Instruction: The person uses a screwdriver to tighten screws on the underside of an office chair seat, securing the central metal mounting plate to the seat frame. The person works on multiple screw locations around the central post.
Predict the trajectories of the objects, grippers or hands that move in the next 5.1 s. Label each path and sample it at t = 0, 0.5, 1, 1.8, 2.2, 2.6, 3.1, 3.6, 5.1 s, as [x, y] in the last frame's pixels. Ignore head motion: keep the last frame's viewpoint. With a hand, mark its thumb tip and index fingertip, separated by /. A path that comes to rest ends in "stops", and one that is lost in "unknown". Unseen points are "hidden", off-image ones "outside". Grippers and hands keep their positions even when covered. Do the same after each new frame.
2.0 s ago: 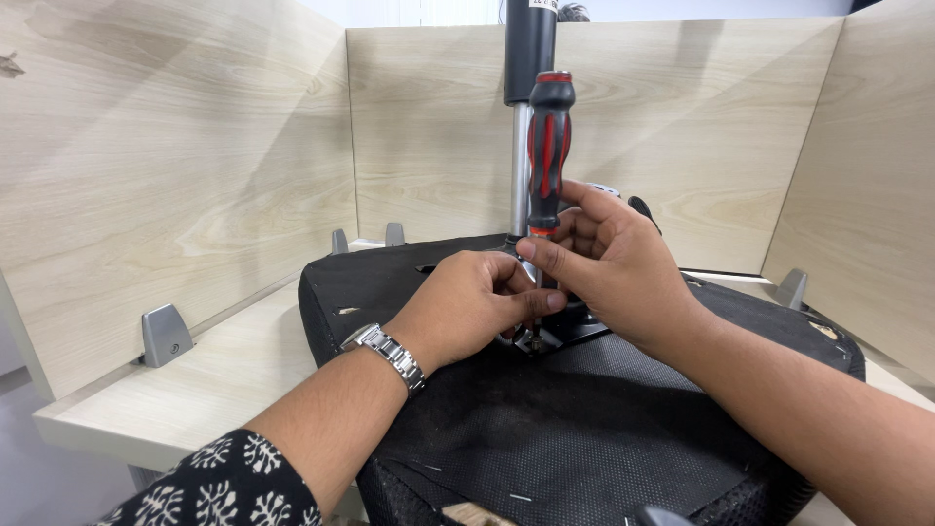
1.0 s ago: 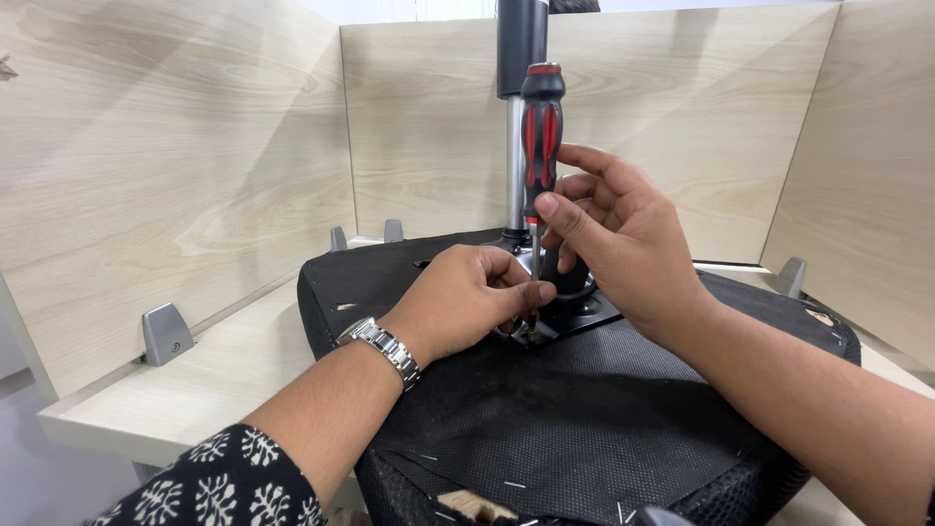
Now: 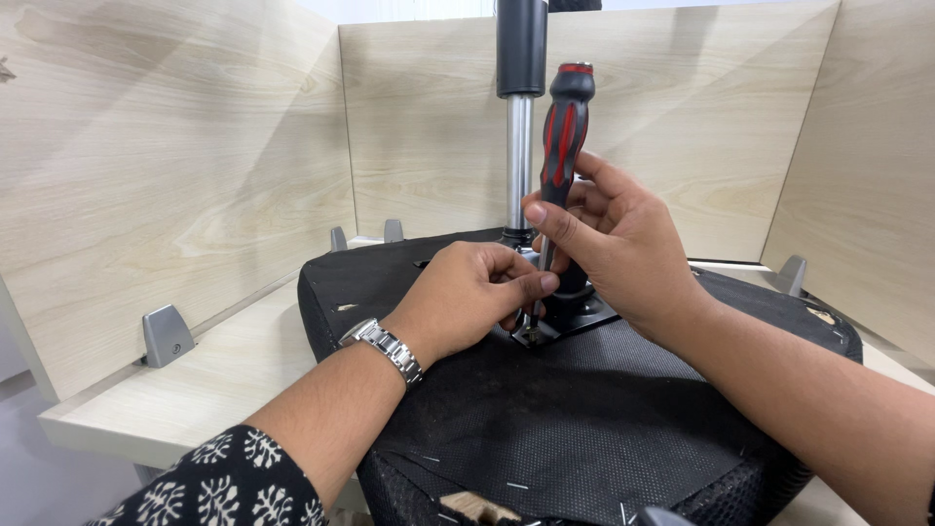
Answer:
red and black screwdriver: [555, 186] [529, 186] [538, 185] [548, 182] [552, 185] [527, 184] [526, 185] [535, 182] [540, 184]
left hand: [558, 283]/[540, 297] [562, 284]/[524, 301] [544, 275]/[544, 289] [546, 282]/[545, 292] [554, 286]/[540, 301] [557, 292]/[524, 300] [560, 295]/[517, 302] [547, 279]/[542, 290] [544, 274]/[540, 288]
right hand: [537, 213]/[554, 155] [533, 224]/[537, 173] [548, 213]/[548, 156] [546, 211]/[539, 171] [538, 212]/[555, 160] [527, 224]/[536, 170] [525, 227]/[535, 176] [538, 217]/[540, 174] [539, 222]/[558, 162]

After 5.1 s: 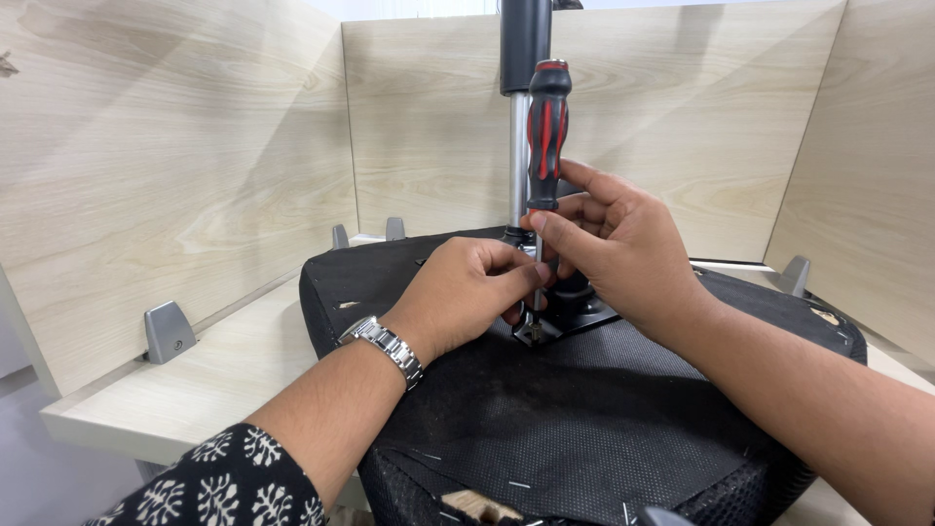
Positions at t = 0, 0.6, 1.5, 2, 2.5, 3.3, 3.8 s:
left hand: [547, 273]/[542, 287] [557, 280]/[530, 295] [558, 284]/[539, 301] [561, 290]/[527, 300] [562, 291]/[524, 300] [552, 279]/[544, 294] [559, 286]/[533, 298]
right hand: [543, 221]/[562, 161] [532, 228]/[557, 166] [536, 220]/[536, 190] [533, 222]/[547, 164] [533, 226]/[542, 174] [539, 221]/[553, 166] [533, 220]/[558, 161]

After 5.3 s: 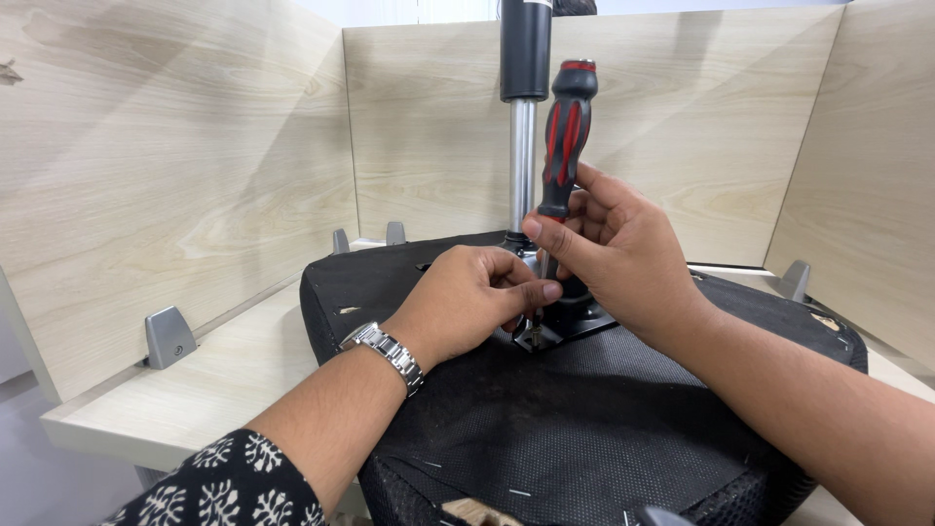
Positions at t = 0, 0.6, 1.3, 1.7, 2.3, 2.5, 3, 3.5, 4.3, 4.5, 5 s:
red and black screwdriver: [558, 186] [537, 185] [553, 186] [558, 187] [541, 183] [549, 184] [561, 185] [551, 184] [551, 186] [552, 186] [537, 186]
left hand: [564, 296]/[533, 303] [561, 295]/[528, 303] [553, 287]/[543, 301] [556, 291]/[538, 303] [562, 294]/[524, 303] [553, 285]/[543, 296] [554, 290]/[542, 304] [559, 295]/[534, 299] [553, 286]/[540, 291] stops
right hand: [536, 226]/[555, 165] [532, 234]/[549, 166] [542, 227]/[544, 175] [528, 233]/[536, 196] [536, 231]/[550, 171] [541, 229]/[555, 170] [531, 230]/[537, 204] [533, 232]/[557, 164] [540, 231]/[538, 178] [540, 229]/[546, 157] [531, 237]/[552, 171]

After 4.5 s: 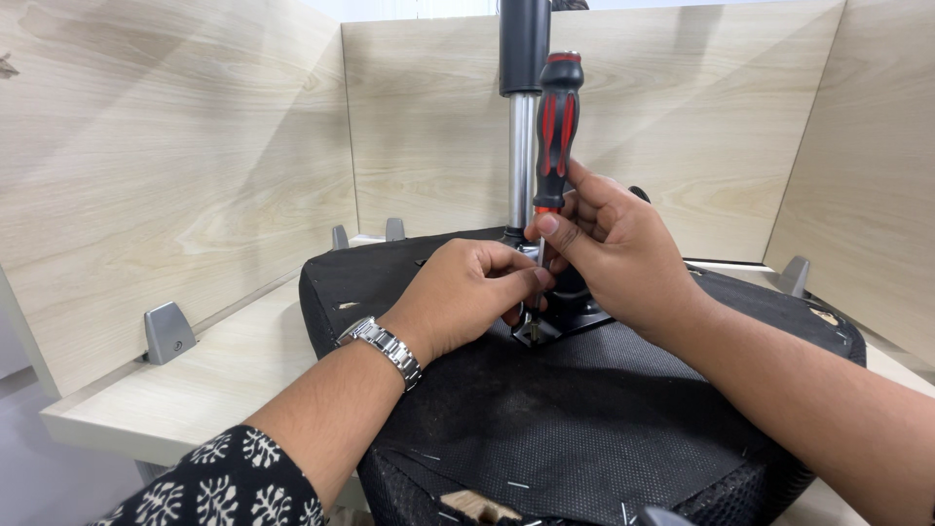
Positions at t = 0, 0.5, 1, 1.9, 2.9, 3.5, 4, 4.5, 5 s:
red and black screwdriver: [551, 180] [536, 179] [547, 176] [534, 178] [544, 175] [547, 176] [530, 178] [540, 176] [548, 176]
left hand: [545, 279]/[546, 288] [552, 280]/[532, 291] [553, 274]/[539, 284] [555, 284]/[530, 295] [546, 278]/[545, 290] [558, 286]/[531, 299] [557, 289]/[523, 299] [555, 278]/[539, 291] [555, 279]/[546, 289]
right hand: [539, 222]/[545, 150] [530, 231]/[551, 165] [530, 231]/[546, 161] [532, 237]/[544, 162] [537, 226]/[538, 175] [529, 229]/[539, 178] [529, 229]/[538, 174] [537, 226]/[551, 172] [534, 226]/[552, 166]

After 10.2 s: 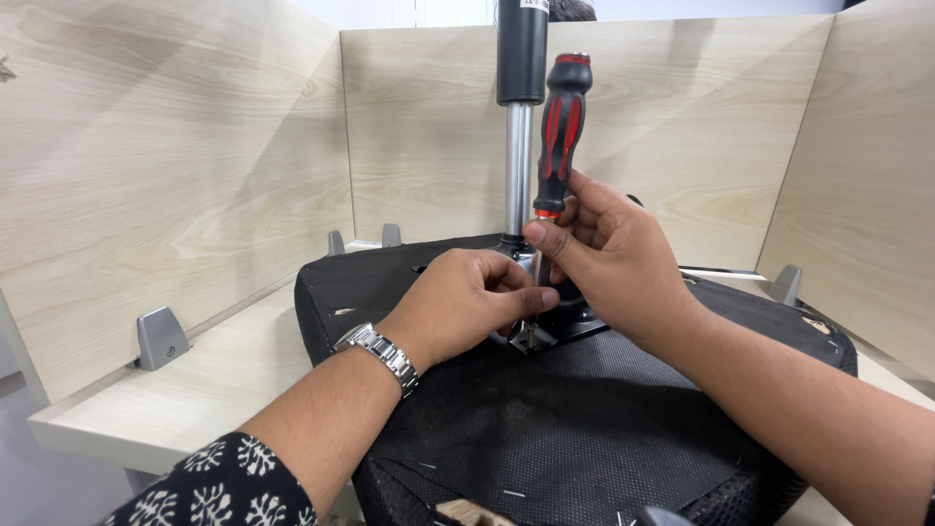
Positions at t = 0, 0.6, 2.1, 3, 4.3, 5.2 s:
left hand: [555, 302]/[528, 308] [553, 297]/[529, 307] [554, 296]/[530, 301] [540, 285]/[542, 295] [543, 286]/[535, 298] [555, 295]/[525, 302]

